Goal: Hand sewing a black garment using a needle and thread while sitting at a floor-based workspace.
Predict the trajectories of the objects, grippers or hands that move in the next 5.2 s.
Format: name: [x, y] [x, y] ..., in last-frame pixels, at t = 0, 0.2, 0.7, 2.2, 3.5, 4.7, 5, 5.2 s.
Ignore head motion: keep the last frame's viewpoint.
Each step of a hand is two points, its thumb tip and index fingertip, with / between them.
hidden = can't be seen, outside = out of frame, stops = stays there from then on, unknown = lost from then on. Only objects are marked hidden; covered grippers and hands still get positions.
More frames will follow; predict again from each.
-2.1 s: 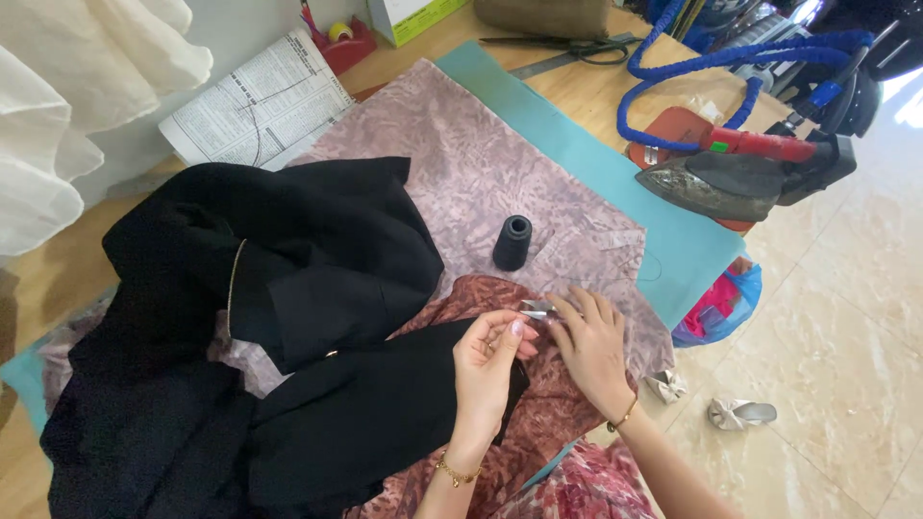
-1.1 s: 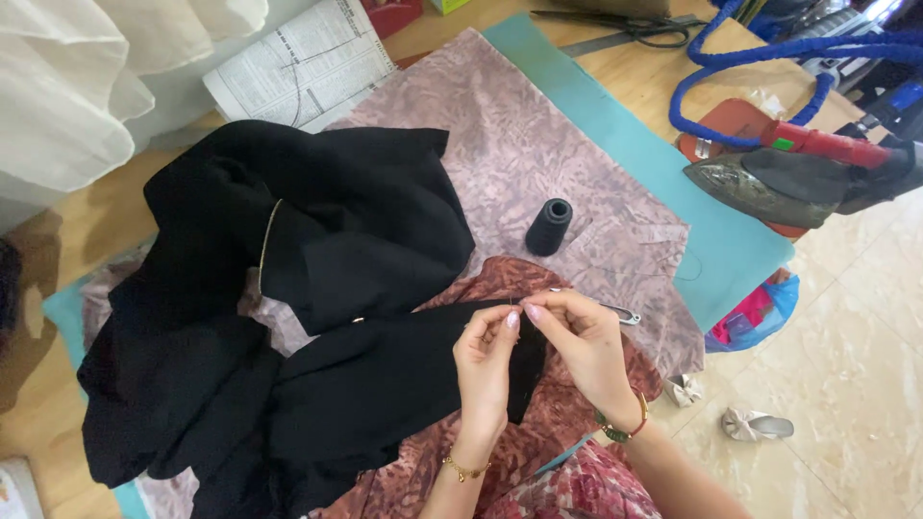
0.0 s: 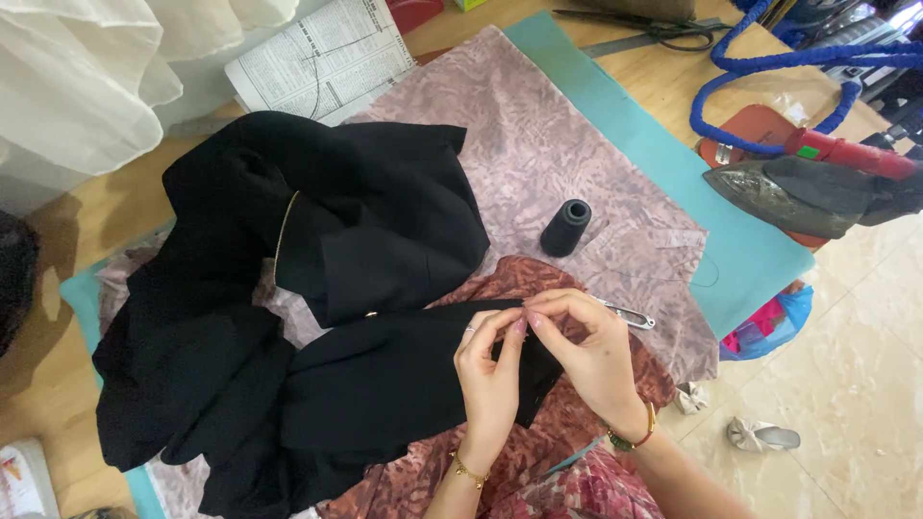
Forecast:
sewing needle with black thread: [524, 311] [524, 311] [525, 312] [527, 312] [545, 320] hidden hidden hidden
left hand: [521, 322]/[521, 313] [521, 323]/[520, 313] [519, 323]/[521, 313] [521, 324]/[523, 312] [530, 333]/[534, 319] [510, 386]/[498, 376] [479, 387]/[482, 390] [510, 509]/[541, 480]
right hand: [536, 320]/[533, 311] [536, 322]/[534, 312] [537, 322]/[534, 312] [542, 321]/[537, 311] [569, 303]/[564, 294] [548, 324]/[529, 323] [564, 325]/[563, 339] [703, 414]/[691, 418]

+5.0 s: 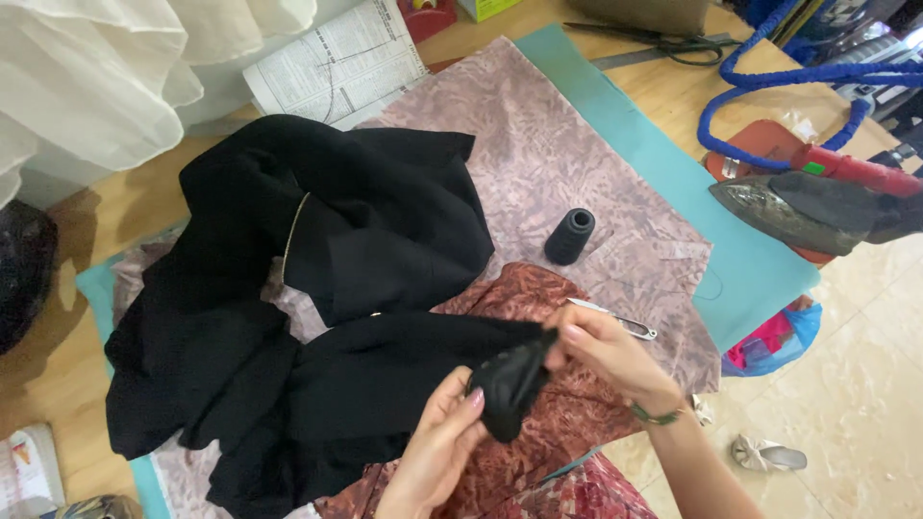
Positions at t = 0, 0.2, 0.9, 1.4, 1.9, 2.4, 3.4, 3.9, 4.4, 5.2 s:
sewing needle with black thread: hidden hidden [572, 296] [569, 297] [528, 285] [493, 251] [530, 266] [577, 275] [561, 336] [615, 306]
left hand: [482, 389]/[485, 392] [512, 509]/[543, 481] [488, 338]/[491, 333] [519, 356]/[530, 346] [508, 344]/[516, 343] [520, 338]/[527, 330] [552, 366]/[547, 355] [530, 341]/[515, 301] [541, 328]/[532, 295] [555, 337]/[537, 295]
right hand: [567, 329]/[566, 343] [703, 417]/[692, 422] [579, 300]/[575, 314] [573, 303]/[571, 315] [528, 288]/[532, 299] [501, 261]/[499, 262] [546, 264]/[547, 263] [586, 282]/[580, 283] [577, 339]/[570, 336] [629, 320]/[621, 308]

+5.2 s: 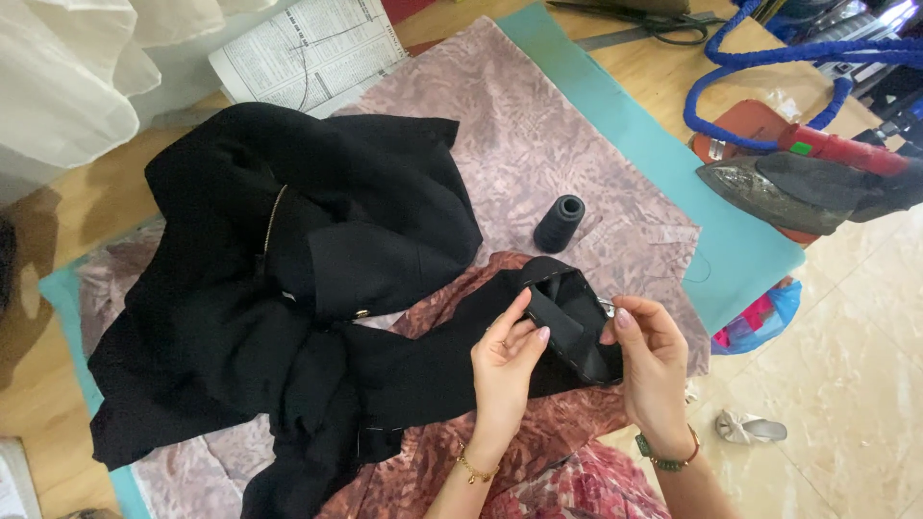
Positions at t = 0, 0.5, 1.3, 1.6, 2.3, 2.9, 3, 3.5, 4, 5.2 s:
sewing needle with black thread: [607, 301] [550, 329] [551, 330] [555, 332] [547, 329] [605, 292] [624, 286] [611, 288] [619, 283] [543, 331]
right hand: [622, 315]/[614, 303] [570, 351]/[561, 330] [571, 351]/[562, 331] [570, 344]/[567, 330] [562, 340]/[559, 324] [606, 296]/[597, 298] [629, 292]/[619, 291] [617, 297]/[612, 286] [627, 296]/[624, 279] [564, 350]/[554, 330]

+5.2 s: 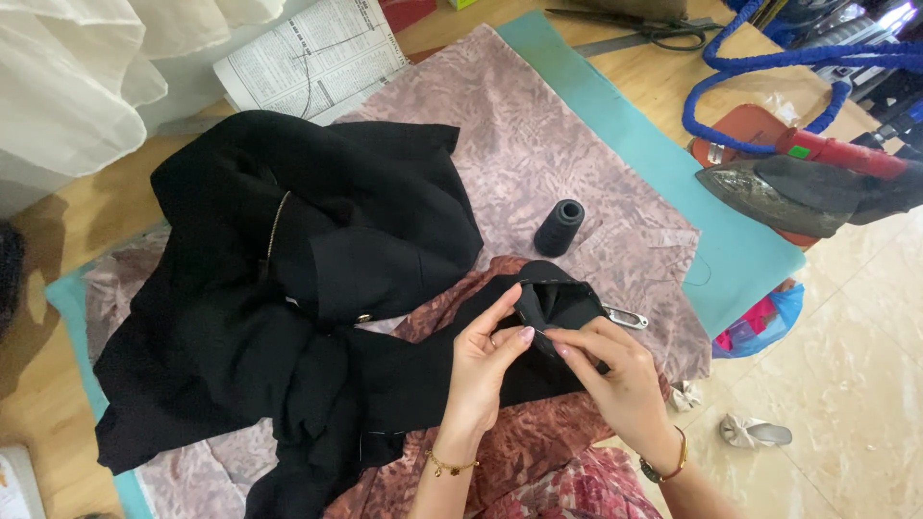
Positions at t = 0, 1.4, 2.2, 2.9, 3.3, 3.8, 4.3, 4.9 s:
sewing needle with black thread: [541, 332] [546, 338] [571, 324] [538, 332] [603, 308] [551, 308] [532, 326] [539, 331]
left hand: [531, 333]/[519, 288] [535, 341]/[528, 295] [539, 333]/[524, 291] [535, 333]/[521, 292] [531, 331]/[513, 289] [523, 320]/[504, 286] [526, 334]/[525, 323] [540, 343]/[532, 305]
right hand: [562, 350]/[552, 331] [566, 350]/[558, 335] [577, 327]/[572, 322] [550, 340]/[545, 315] [608, 312]/[601, 314] [565, 312]/[555, 311] [545, 334]/[543, 323] [556, 322]/[551, 301]

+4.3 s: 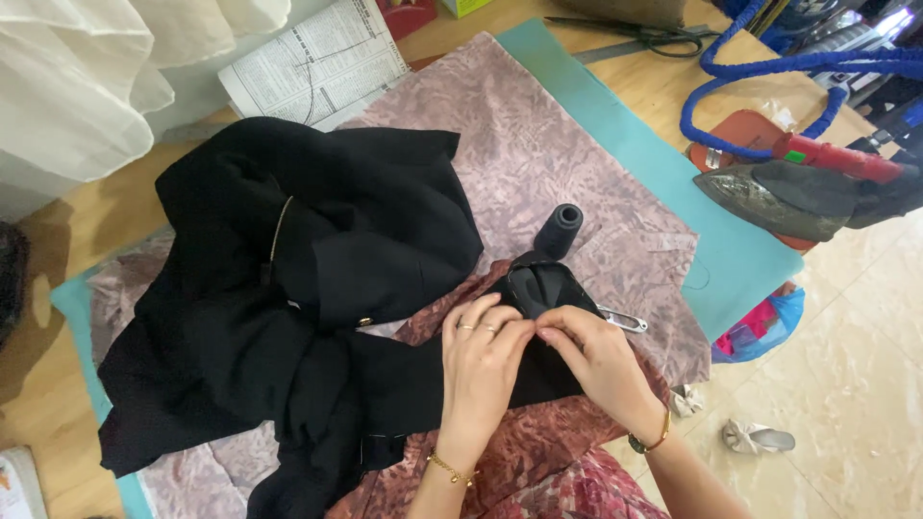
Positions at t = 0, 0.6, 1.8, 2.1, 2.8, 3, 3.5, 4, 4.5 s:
right hand: [547, 334]/[545, 323] [557, 322]/[553, 302] [516, 382]/[508, 379] [562, 337]/[569, 299] [551, 325]/[544, 317] [549, 319]/[545, 312] stops

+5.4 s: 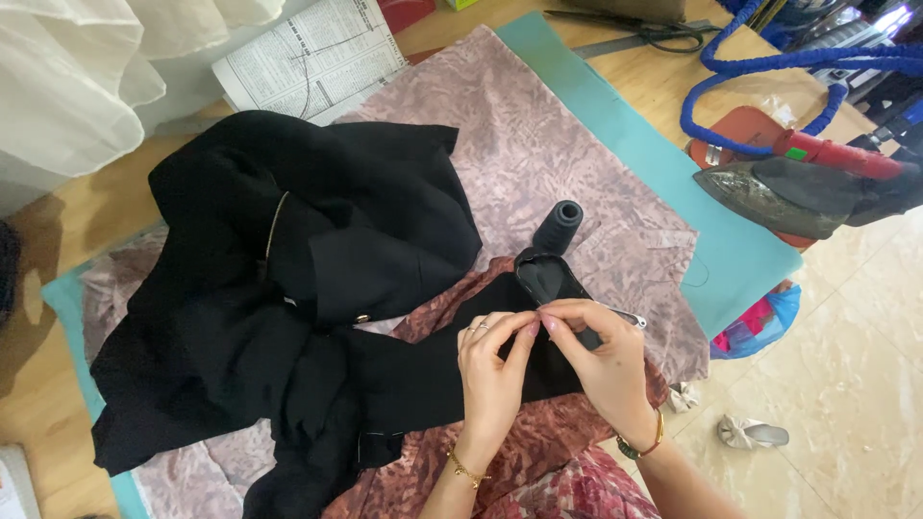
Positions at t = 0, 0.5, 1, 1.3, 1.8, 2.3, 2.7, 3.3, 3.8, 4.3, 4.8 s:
sewing needle with black thread: [538, 314] [539, 315] [540, 314] [541, 314] [543, 316] [555, 320] [559, 322] [548, 345] [593, 314] [576, 333] [561, 331]
left hand: [534, 326]/[534, 320] [535, 325]/[535, 320] [534, 326]/[535, 318] [535, 326]/[536, 318] [536, 326]/[537, 318] [546, 331]/[547, 325] [549, 331]/[550, 324] [541, 305]/[523, 294] [547, 325]/[547, 302] [532, 321]/[534, 289] [545, 323]/[540, 291]
right hand: [551, 322]/[549, 310] [551, 322]/[549, 310] [553, 321]/[550, 308] [554, 320]/[551, 307] [554, 320]/[552, 306] [574, 305]/[572, 298] [588, 322]/[580, 299] [570, 347]/[568, 338] [601, 324]/[599, 314] [588, 344]/[586, 326] [577, 349]/[573, 328]

